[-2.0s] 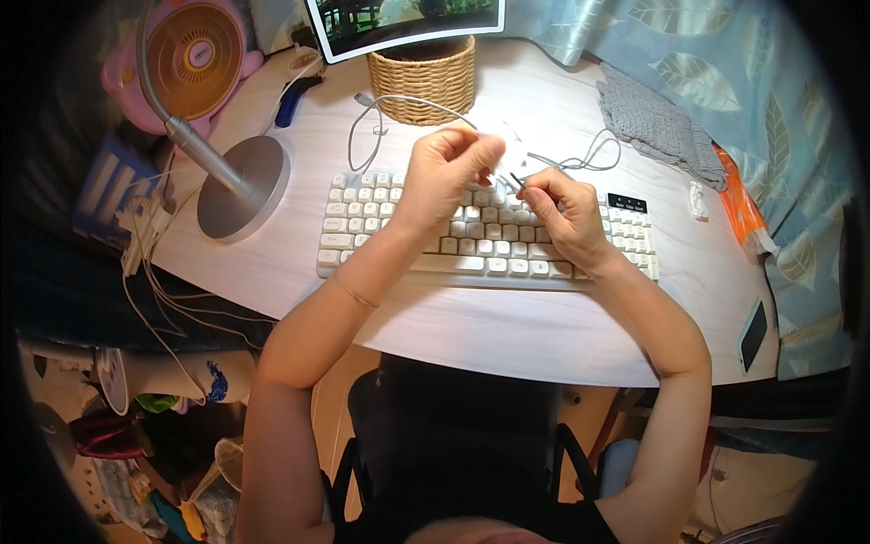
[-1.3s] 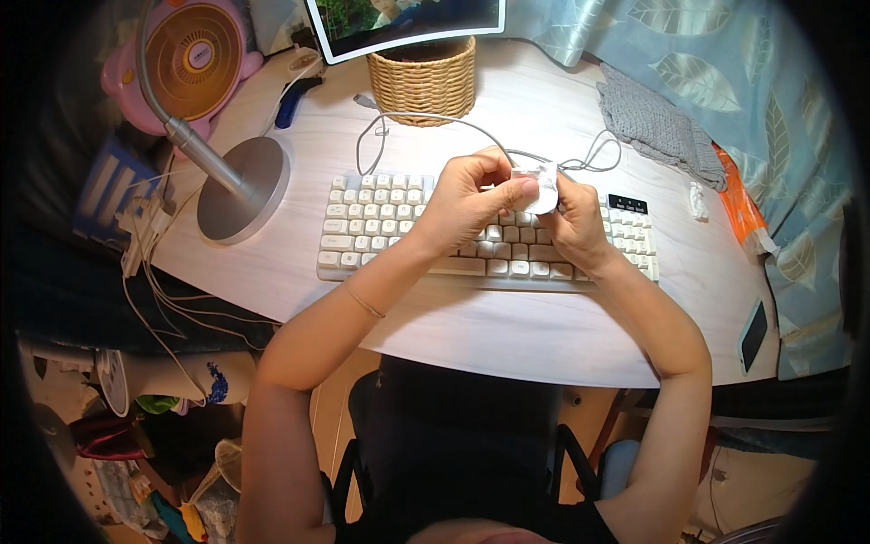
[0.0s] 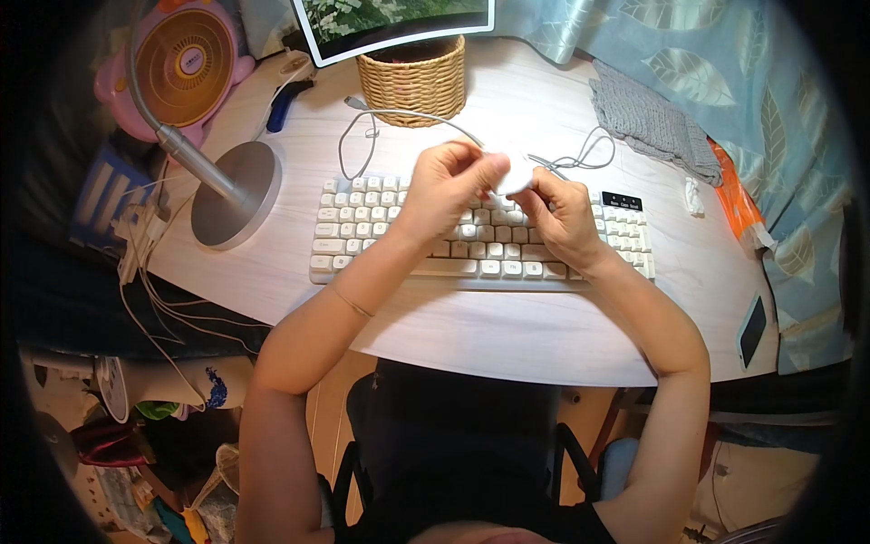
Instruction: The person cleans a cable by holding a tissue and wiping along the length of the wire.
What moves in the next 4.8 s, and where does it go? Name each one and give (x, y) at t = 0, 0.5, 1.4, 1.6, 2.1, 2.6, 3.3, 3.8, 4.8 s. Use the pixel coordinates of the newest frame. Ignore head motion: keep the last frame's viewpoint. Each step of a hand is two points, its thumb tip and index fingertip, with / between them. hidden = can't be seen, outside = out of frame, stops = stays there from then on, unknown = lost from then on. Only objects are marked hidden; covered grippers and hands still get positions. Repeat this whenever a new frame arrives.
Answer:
crumpled white tissue: (513, 169) (529, 184) (444, 105) (454, 112) (402, 87) (488, 139) (447, 113) (512, 164) (476, 135)
grey keyboard cable: (514, 186) (514, 177) (495, 170) (511, 173) (497, 162) (509, 173) (496, 176) (507, 170) (501, 177)
left hand: (503, 160)/(501, 168) (518, 180)/(515, 182) (440, 104)/(441, 116) (452, 112)/(451, 129) (386, 84)/(407, 90) (483, 135)/(484, 145) (444, 112)/(466, 118) (507, 160)/(523, 165) (471, 131)/(475, 137)

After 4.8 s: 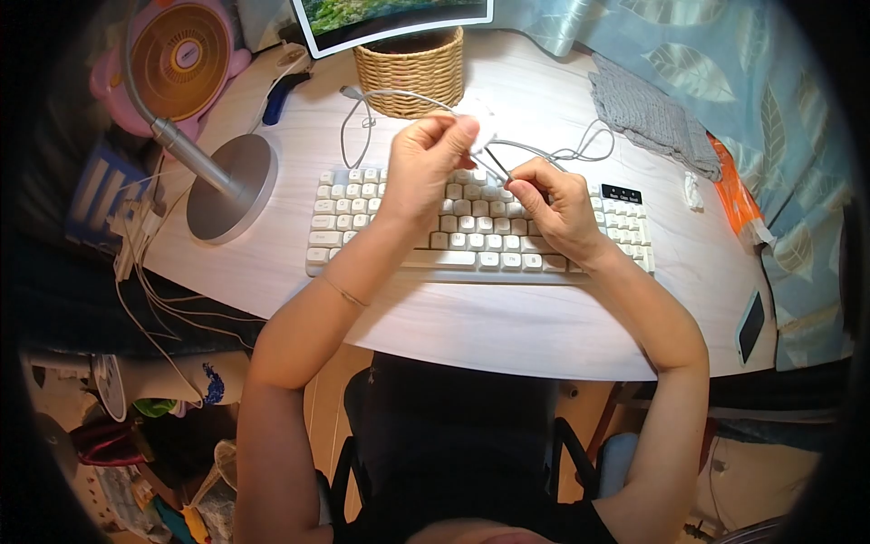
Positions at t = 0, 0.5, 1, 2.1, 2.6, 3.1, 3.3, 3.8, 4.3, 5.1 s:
crumpled white tissue: (476, 125) (463, 105) (482, 126) (416, 79) (517, 160) (469, 111) (523, 166) (514, 157) (454, 104) (485, 129)
left hand: (470, 121)/(475, 127) (456, 110)/(462, 113) (478, 119)/(477, 134) (407, 78)/(423, 89) (509, 155)/(507, 162) (469, 119)/(473, 126) (516, 163)/(513, 167) (504, 157)/(507, 157) (456, 111)/(460, 118) (481, 130)/(484, 135)

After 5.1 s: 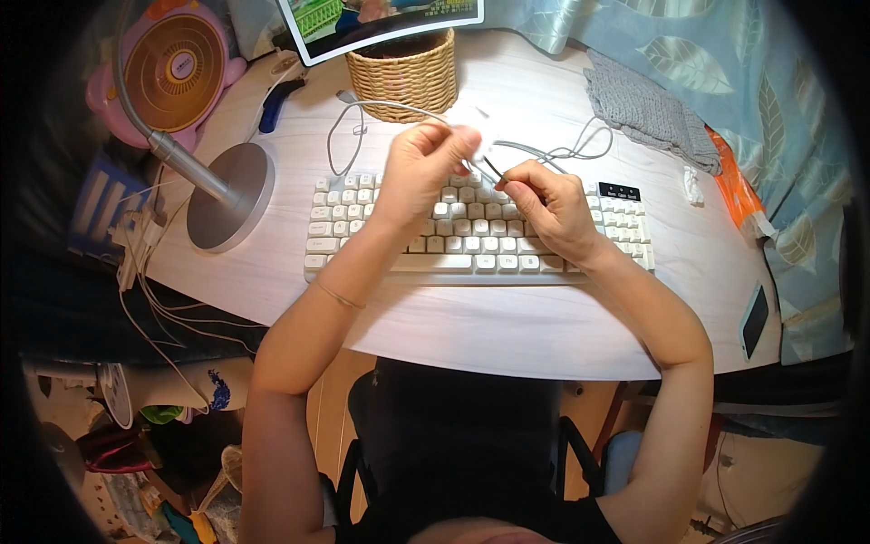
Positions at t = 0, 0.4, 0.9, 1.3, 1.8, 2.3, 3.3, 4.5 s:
crumpled white tissue: (476, 132) (474, 131) (474, 129) (516, 170) (418, 91) (394, 84) (477, 128) (376, 83)
left hand: (471, 133)/(475, 138) (473, 134)/(477, 137) (478, 134)/(481, 140) (513, 178)/(510, 175) (416, 92)/(429, 103) (390, 82)/(407, 83) (483, 135)/(490, 149) (365, 83)/(395, 84)

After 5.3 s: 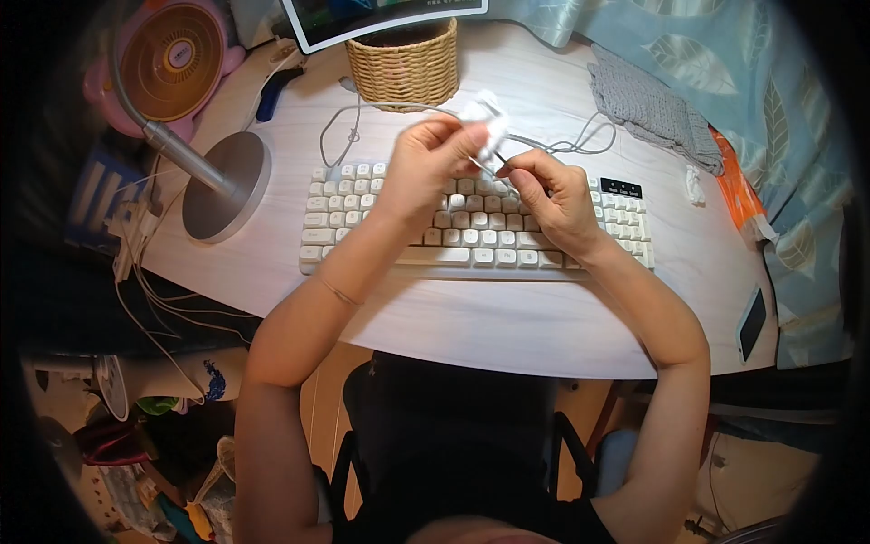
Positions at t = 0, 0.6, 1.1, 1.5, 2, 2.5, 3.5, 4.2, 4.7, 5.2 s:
crumpled white tissue: (487, 122) (501, 138) (526, 164) (470, 107) (448, 96) (440, 93) (427, 85) (389, 70) (485, 118) (374, 71)
left hand: (479, 126)/(479, 127) (495, 142)/(493, 148) (515, 171)/(509, 170) (466, 119)/(468, 122) (448, 104)/(451, 107) (447, 105)/(450, 104) (426, 86)/(434, 103) (390, 73)/(399, 84) (488, 131)/(487, 128) (368, 71)/(389, 80)

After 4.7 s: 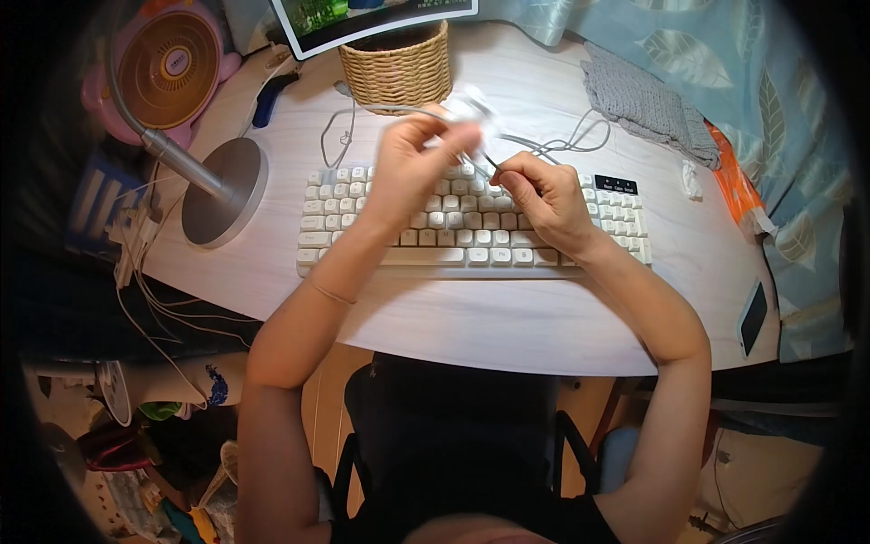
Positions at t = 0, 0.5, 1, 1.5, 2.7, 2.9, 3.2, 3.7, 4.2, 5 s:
crumpled white tissue: (474, 117) (364, 75) (355, 86) (460, 113) (503, 150) (503, 154) (426, 96) (505, 160) (443, 99) (450, 106)
left hand: (477, 131)/(477, 127) (358, 75)/(380, 83) (349, 87)/(373, 90) (458, 119)/(471, 131) (495, 152)/(495, 156) (495, 151)/(496, 162) (419, 97)/(435, 104) (496, 153)/(492, 165) (440, 105)/(445, 109) (446, 105)/(451, 120)
right hand: (502, 177)/(501, 182) (499, 180)/(497, 185) (500, 179)/(498, 187) (505, 174)/(493, 167) (504, 175)/(503, 176) (502, 177)/(504, 186) (500, 183)/(515, 202) (504, 184)/(505, 192) (501, 180)/(519, 203) (505, 176)/(487, 157)

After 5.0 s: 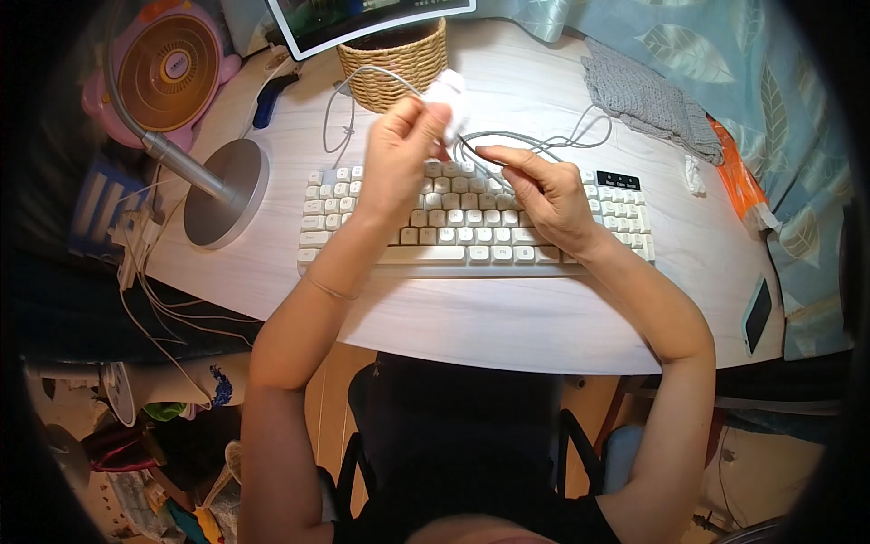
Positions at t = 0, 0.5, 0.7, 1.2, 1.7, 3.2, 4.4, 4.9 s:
crumpled white tissue: (447, 103) (421, 89) (407, 84) (375, 75) (428, 92) (435, 98) (456, 107) (471, 125)
left hand: (444, 103)/(449, 118) (416, 87)/(429, 103) (402, 82)/(416, 95) (376, 73)/(392, 85) (425, 91)/(436, 99) (436, 100)/(438, 108) (451, 111)/(456, 116) (465, 127)/(475, 137)
right hand: (505, 173)/(486, 155) (503, 175)/(500, 171) (506, 173)/(502, 171) (506, 171)/(505, 175) (504, 171)/(503, 171) (502, 174)/(499, 172) (509, 165)/(510, 167) (502, 171)/(503, 171)

